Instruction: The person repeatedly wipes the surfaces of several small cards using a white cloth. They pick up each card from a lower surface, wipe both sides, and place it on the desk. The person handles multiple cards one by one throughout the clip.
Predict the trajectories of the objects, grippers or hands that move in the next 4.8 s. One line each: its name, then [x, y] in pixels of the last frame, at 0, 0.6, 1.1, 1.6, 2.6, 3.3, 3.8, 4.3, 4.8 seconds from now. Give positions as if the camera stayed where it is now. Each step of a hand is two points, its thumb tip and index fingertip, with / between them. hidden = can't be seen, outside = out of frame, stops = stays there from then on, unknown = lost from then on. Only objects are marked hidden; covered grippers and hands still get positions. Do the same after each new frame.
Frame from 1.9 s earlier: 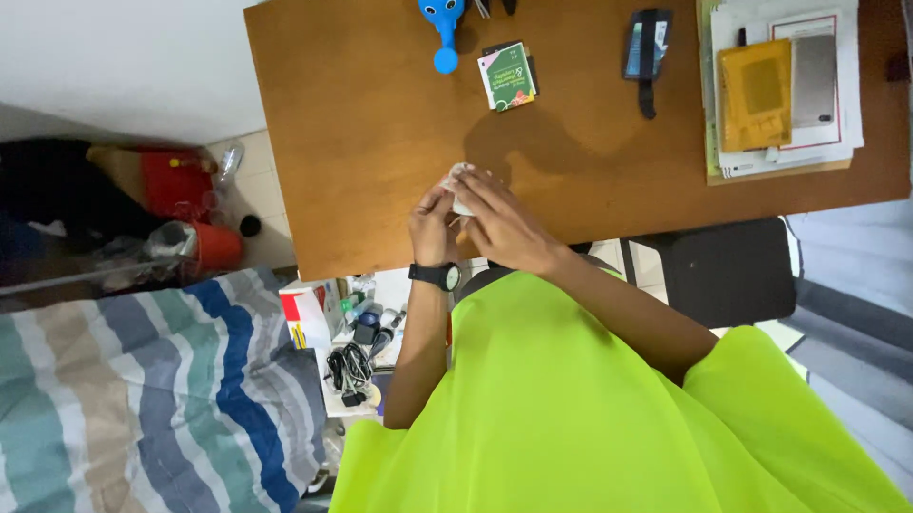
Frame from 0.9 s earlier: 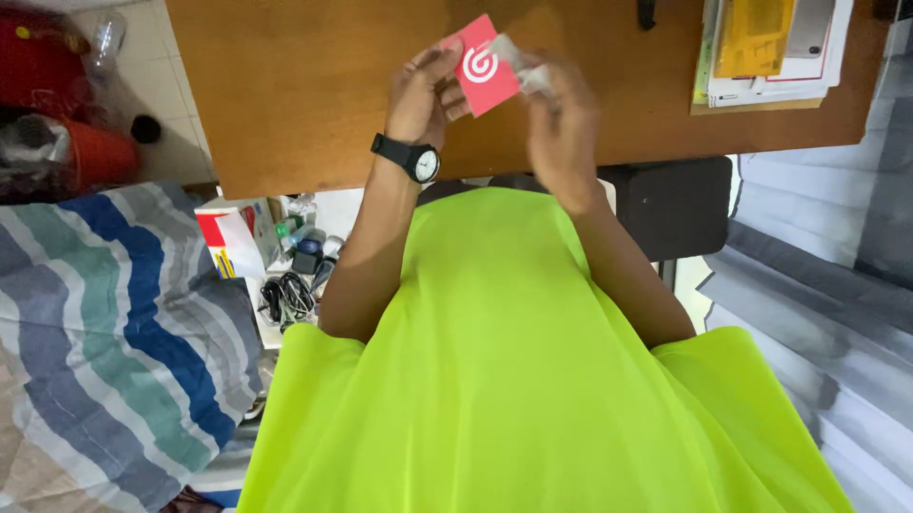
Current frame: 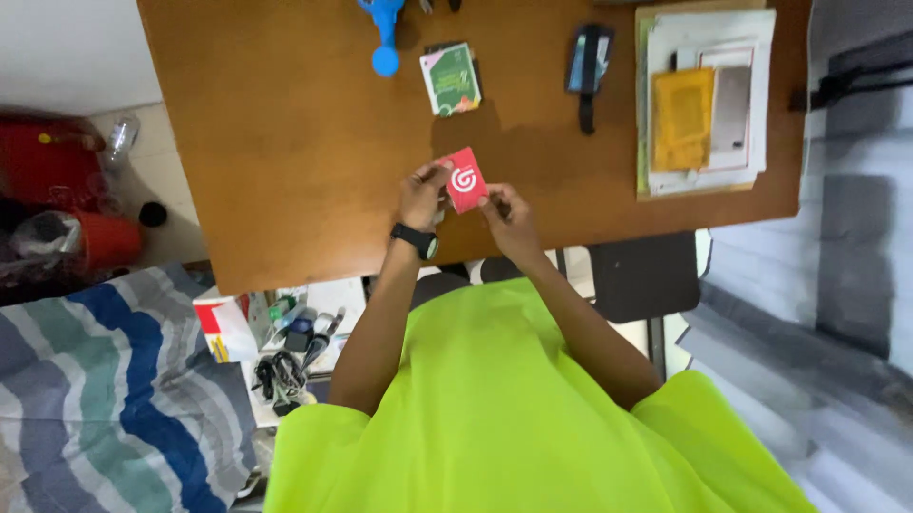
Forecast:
red card with white logo: [464, 180] [510, 74] [507, 65] stops
left hand: [454, 163]/[453, 164] [517, 100]/[516, 83] [522, 118]/[521, 97] [430, 315]/[430, 304] [365, 359]/[345, 351] [371, 362]/[341, 349] [371, 363]/[350, 343] [359, 369]/[335, 355] [364, 364]/[344, 351]
right hand: [481, 198]/[480, 190] [524, 100]/[520, 88] [527, 111]/[525, 96] [438, 279]/[429, 273] [368, 341]/[371, 337] [358, 340]/[365, 342] [361, 333]/[369, 333] stops

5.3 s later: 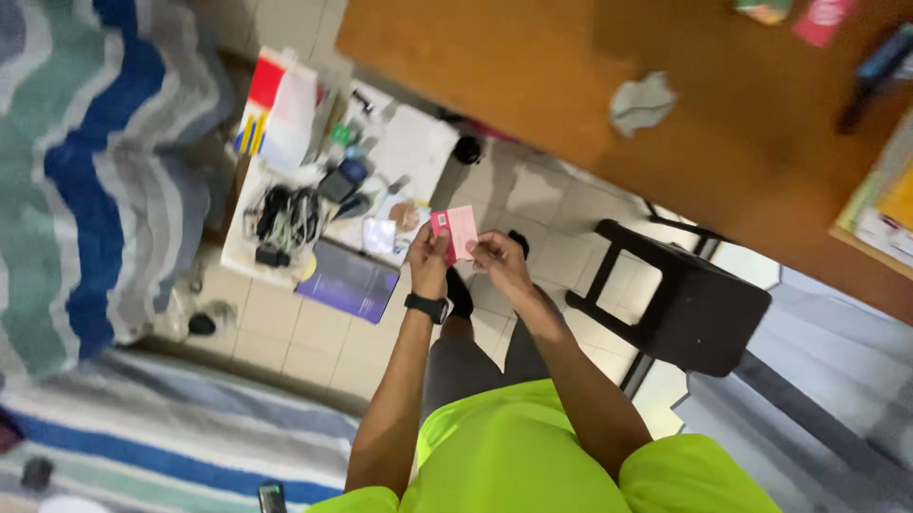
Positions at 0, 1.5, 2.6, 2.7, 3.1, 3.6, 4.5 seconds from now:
white cloth: [642, 104] [793, 90] [887, 85] outside outside outside [720, 167]
two-tone pink card: [455, 234] hidden outside outside outside outside outside
left hand: [444, 228]/[443, 216] [831, 67]/[798, 51] [866, 56]/[839, 52] [870, 59]/[841, 59] outside/[909, 61] outside [838, 80]/[832, 66]
right hand: [470, 247]/[473, 241] [893, 120]/[852, 80] outside outside outside outside [884, 109]/[881, 95]

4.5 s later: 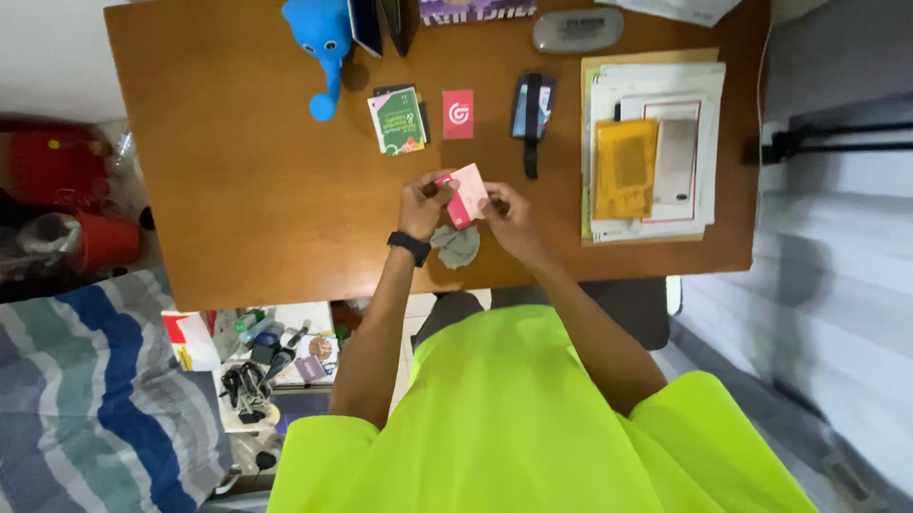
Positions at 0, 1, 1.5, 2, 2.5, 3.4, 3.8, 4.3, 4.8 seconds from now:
two-tone pink card: [464, 195] [478, 101] [479, 100] [480, 95] [478, 118] stops
round brown lettered card: [321, 346] [321, 346] [321, 346] [321, 346] [321, 346] [321, 346] [315, 347] [321, 348] [343, 358]
left hand: [456, 180]/[452, 169] [466, 138]/[461, 109] [472, 130]/[463, 113] [473, 129]/[464, 114] [391, 277]/[386, 263] [326, 390]/[311, 379] [342, 380]/[314, 365] [316, 383]/[297, 374] [330, 360]/[331, 356]
right hand: [477, 198]/[477, 185] [482, 122]/[482, 107] [472, 129]/[483, 109] [472, 127]/[481, 104] [421, 248]/[411, 240] [331, 366]/[332, 360] [315, 360]/[305, 340] [316, 350]/[318, 345] [359, 350]/[355, 347]

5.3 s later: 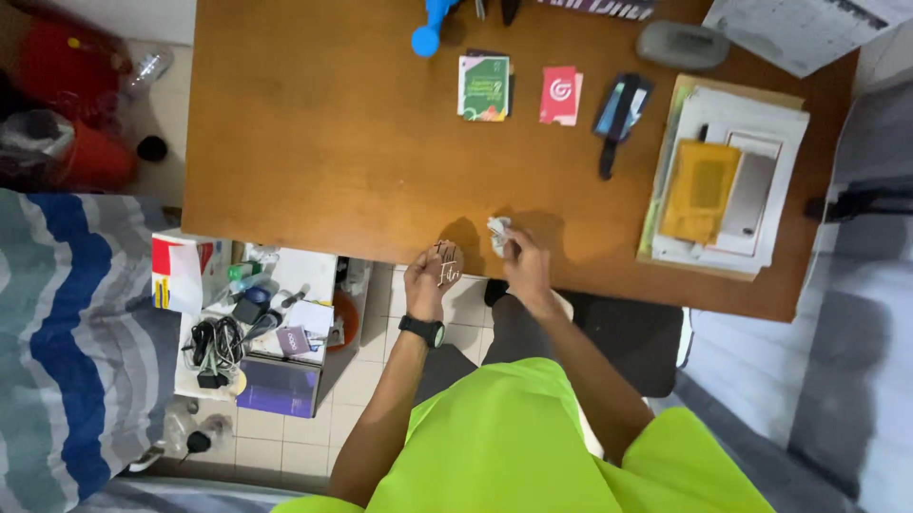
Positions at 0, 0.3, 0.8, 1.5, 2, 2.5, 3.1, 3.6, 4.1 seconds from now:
white cloth: [501, 235] [501, 215] [559, 195] [538, 191] [508, 178] [559, 163] [554, 166] [533, 166] [492, 190]
round brown lettered card: [444, 264] [488, 247] [530, 194] [498, 183] [485, 190] [498, 175] [499, 170] [495, 161] [488, 182]
left hand: [439, 253]/[443, 245] [489, 229]/[494, 229] [524, 185]/[515, 184] [486, 171]/[481, 178] [484, 182]/[478, 175] [498, 167]/[488, 166] [505, 159]/[502, 165] [480, 159]/[493, 158] [485, 193]/[483, 192]
right hand: [507, 243]/[504, 232] [520, 229]/[513, 203] [534, 190]/[546, 203] [498, 187]/[521, 171] [512, 192]/[502, 144] [547, 152]/[555, 145] [550, 164]/[551, 156] [540, 168]/[542, 138] [503, 200]/[489, 168]

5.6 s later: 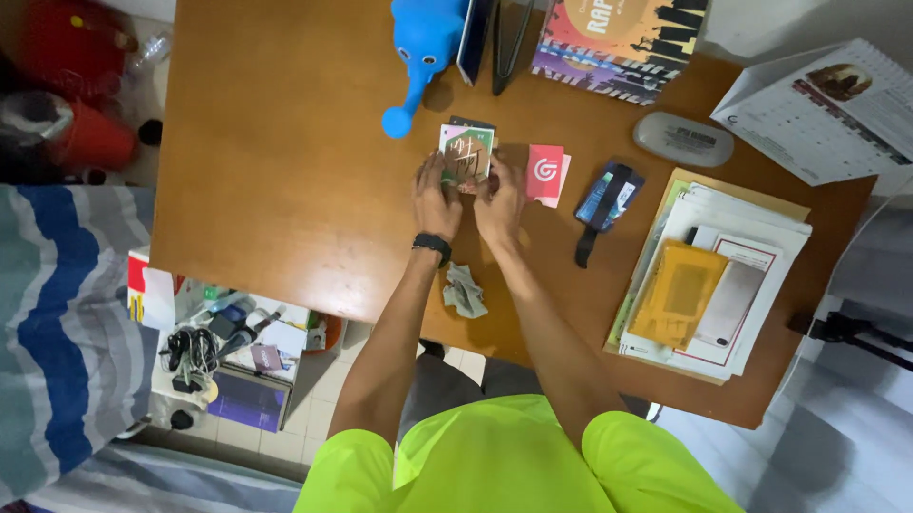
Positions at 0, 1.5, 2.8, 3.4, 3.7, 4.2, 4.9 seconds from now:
white cloth: [462, 291] [462, 291] [462, 291] [502, 289] [530, 288] [450, 328] [392, 305]
plain white card: hidden [273, 342] [297, 369] [436, 328] [489, 343] [427, 378] [428, 331]
left hand: [450, 185]/[441, 155] [311, 361]/[302, 344] [301, 366]/[303, 357] [424, 318]/[428, 301] [472, 327]/[474, 313] [462, 365]/[459, 319] [420, 301]/[427, 290]
right hand: [486, 181]/[490, 158] [302, 337]/[313, 335] [338, 371]/[339, 368] [461, 345]/[444, 337] [546, 298]/[538, 283] [432, 383]/[444, 337] [406, 364]/[360, 341]

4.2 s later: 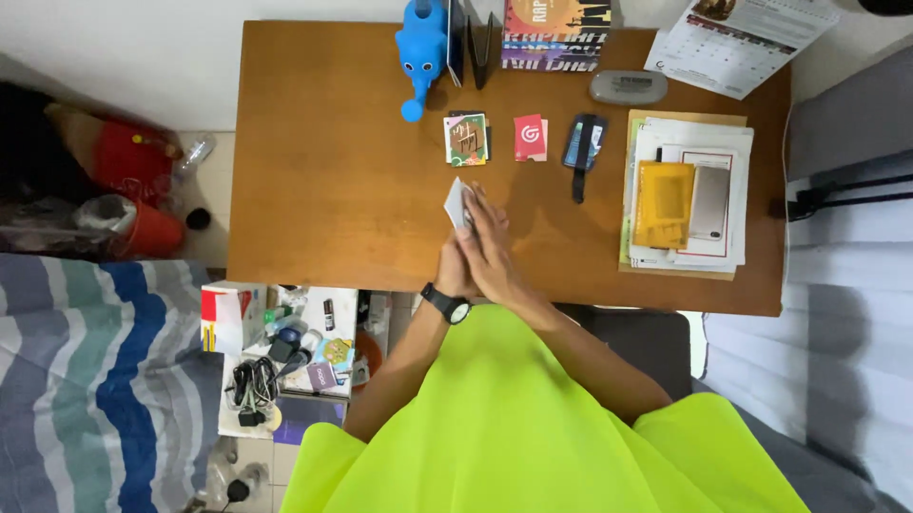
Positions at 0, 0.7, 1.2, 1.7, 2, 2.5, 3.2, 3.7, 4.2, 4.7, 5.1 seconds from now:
white cloth: [468, 214] [426, 204] [478, 210] [468, 205] [460, 227] stops
plain white card: [456, 204] [451, 213] [417, 208] [402, 212] [400, 215] [422, 219] [587, 101] [574, 100] [554, 112] [553, 118] [526, 136]
left hand: [480, 211]/[472, 196] [443, 212]/[446, 203] [405, 194]/[413, 185] [388, 203]/[395, 198] [390, 203]/[397, 201] [426, 211]/[423, 210] [552, 153]/[523, 127] [535, 151]/[521, 123] [538, 154]/[526, 131] [534, 164]/[525, 135] [455, 251]/[446, 230]
right hand: [462, 230]/[463, 193] [441, 227]/[407, 203] [446, 214]/[475, 200] [461, 207]/[466, 193] [436, 216]/[439, 225] [479, 225]/[484, 226] [592, 138]/[594, 130] [573, 136]/[575, 124] [546, 147]/[543, 133] [541, 154]/[549, 138] [472, 226]/[468, 213]

